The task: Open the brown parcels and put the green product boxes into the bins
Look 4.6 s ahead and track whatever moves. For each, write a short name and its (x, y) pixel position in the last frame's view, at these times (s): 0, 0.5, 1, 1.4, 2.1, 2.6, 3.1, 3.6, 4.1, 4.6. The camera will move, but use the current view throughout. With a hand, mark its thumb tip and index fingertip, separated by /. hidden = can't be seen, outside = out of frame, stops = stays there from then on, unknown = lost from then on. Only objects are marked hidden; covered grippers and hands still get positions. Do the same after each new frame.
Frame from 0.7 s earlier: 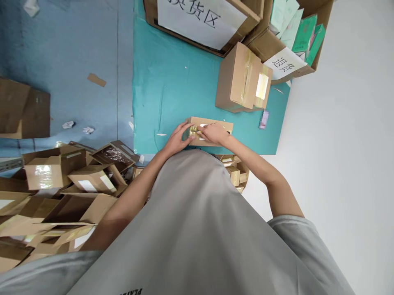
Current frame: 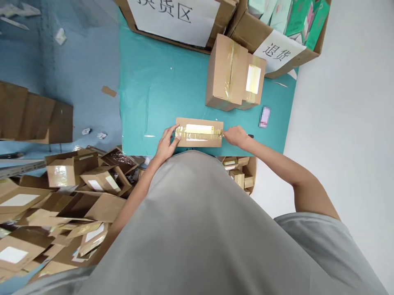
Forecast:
black and yellow utility knife: (237, 134) (236, 136) (231, 139) (235, 141) (228, 136) (224, 134) (194, 136) (190, 135) (189, 147) (221, 139)
left hand: (179, 136)/(178, 125) (188, 121)/(183, 125) (188, 121)/(182, 126) (184, 120)/(178, 126) (176, 119)/(175, 115) (189, 115)/(191, 113) (191, 118)/(191, 116) (191, 119)/(192, 116) (190, 118)/(190, 115) (191, 128)/(188, 113)
right hand: (225, 134)/(225, 134) (226, 136)/(222, 135) (225, 138)/(222, 139) (228, 140)/(227, 140) (216, 128)/(217, 134) (220, 132)/(221, 130) (190, 137)/(194, 129) (189, 138)/(193, 132) (189, 148)/(192, 143) (219, 141)/(220, 134)

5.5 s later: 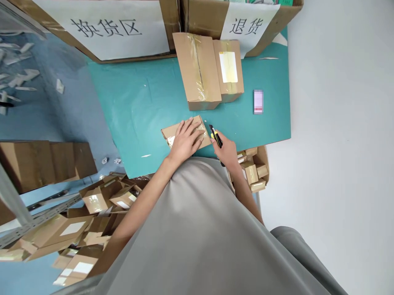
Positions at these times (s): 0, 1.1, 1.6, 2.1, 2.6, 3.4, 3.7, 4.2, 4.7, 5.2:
small oblong brown parcel: (187, 135) (186, 136) (170, 144) (158, 149) (189, 141) (186, 140) (185, 140) (189, 140) (175, 144) (173, 142)
black and yellow utility knife: (217, 138) (211, 139) (202, 153) (194, 140) (214, 134) (180, 145) (181, 143) (231, 134) (234, 126) (202, 135)
left hand: (203, 139)/(206, 133) (201, 138)/(207, 132) (179, 143)/(179, 131) (129, 160)/(130, 147) (166, 149)/(168, 138) (171, 151)/(169, 136) (170, 151)/(168, 137) (170, 149)/(167, 137) (150, 150)/(145, 141) (151, 150)/(144, 139)
right hand: (213, 139)/(213, 131) (212, 143)/(213, 135) (200, 156)/(202, 149) (186, 134)/(190, 137) (209, 135)/(212, 137) (177, 147)/(178, 143) (181, 145)/(180, 142) (226, 137)/(222, 136) (228, 130)/(231, 130) (191, 136)/(198, 138)

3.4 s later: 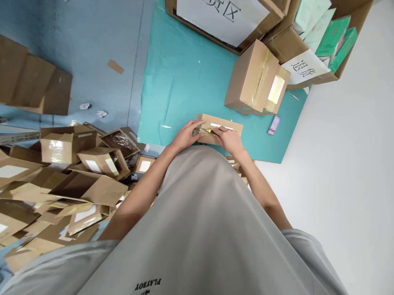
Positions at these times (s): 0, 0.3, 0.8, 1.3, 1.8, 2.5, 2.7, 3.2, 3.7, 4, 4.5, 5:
small oblong brown parcel: (220, 131) (219, 130) (220, 131) (202, 129) (205, 127) (229, 131) (228, 131) (228, 129) (227, 131) (228, 130) (230, 133) (227, 131)
black and yellow utility knife: (215, 133) (217, 132) (257, 143) (259, 138) (239, 133) (251, 134) (233, 141) (222, 140) (218, 150) (233, 150) (245, 146) (242, 144)
left hand: (202, 135)/(205, 121) (202, 134)/(205, 121) (204, 132)/(201, 120) (184, 125)/(178, 114) (178, 124)/(173, 111) (221, 121)/(219, 117) (219, 123)/(219, 118) (218, 122)/(219, 118) (217, 120)/(219, 117) (218, 120)/(218, 117) (231, 127)/(236, 124) (238, 140)/(241, 137)
right hand: (214, 134)/(211, 130) (218, 134)/(214, 131) (252, 143)/(246, 140) (253, 138)/(252, 139) (232, 130)/(230, 134) (247, 135)/(246, 131) (229, 142)/(229, 133) (221, 143)/(221, 134) (219, 153)/(219, 147) (231, 150)/(232, 143) (242, 148)/(242, 143) (241, 148)/(242, 140)

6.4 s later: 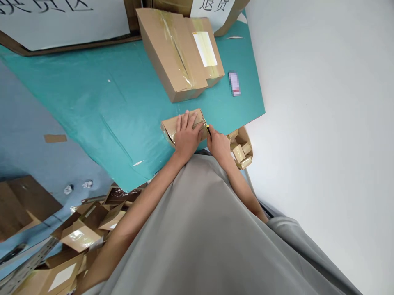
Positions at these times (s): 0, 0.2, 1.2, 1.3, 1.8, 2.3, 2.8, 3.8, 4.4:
small oblong brown parcel: (184, 129) (185, 128) (186, 135) (178, 138) (162, 141) (182, 124) (186, 128) (183, 127) (186, 123)
black and yellow utility knife: (209, 131) (208, 128) (223, 124) (220, 122) stops
left hand: (202, 129)/(204, 124) (202, 128)/(204, 124) (184, 130)/(172, 115) (174, 134)/(153, 120) (127, 150)/(119, 156) (155, 134)/(156, 134) (177, 151)/(165, 138) (161, 146)/(157, 141) (173, 134)/(173, 128)
right hand: (210, 134)/(208, 121) (209, 133)/(209, 121) (220, 126)/(224, 118) (217, 124)/(221, 117) (185, 120)/(181, 126) (203, 115)/(197, 114) (194, 108)/(195, 91) (208, 115)/(206, 108) (195, 117)/(189, 117)

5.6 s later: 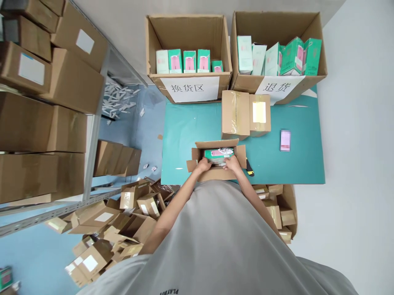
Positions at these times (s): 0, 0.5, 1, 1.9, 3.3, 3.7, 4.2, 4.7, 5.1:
green product box with pink picture: (219, 156) (217, 157) (218, 154) (217, 152) (212, 145) (215, 140) (221, 141) (211, 140) (214, 140)
right hand: (223, 159)/(223, 159) (221, 158)/(223, 158) (232, 154)/(235, 154) (234, 159)/(228, 157) (216, 163)/(220, 150) (220, 157)/(220, 148) (216, 158)/(219, 147) (212, 158)/(225, 140) (214, 154)/(223, 142)

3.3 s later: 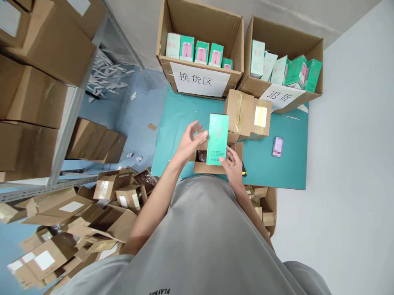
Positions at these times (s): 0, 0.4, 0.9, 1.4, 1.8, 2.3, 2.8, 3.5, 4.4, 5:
green product box with pink picture: (217, 139) (221, 135) (227, 137) (216, 135) (220, 135) (214, 137) (221, 141) (219, 139) (219, 142) (221, 144)
left hand: (209, 134)/(202, 124) (217, 156)/(209, 149) (220, 157)/(210, 149) (215, 156)/(202, 149) (214, 154)/(205, 149) (215, 158)/(203, 147) (212, 157)/(207, 151) (216, 160)/(206, 147) (217, 162)/(205, 152) (213, 158)/(209, 154)
right hand: (219, 157)/(223, 146) (225, 152)/(224, 144) (221, 152)/(223, 143) (217, 153)/(230, 137) (219, 149)/(227, 138) (217, 149)/(228, 136) (223, 150)/(229, 138) (216, 151)/(229, 136) (214, 151)/(234, 137) (222, 152)/(232, 138)

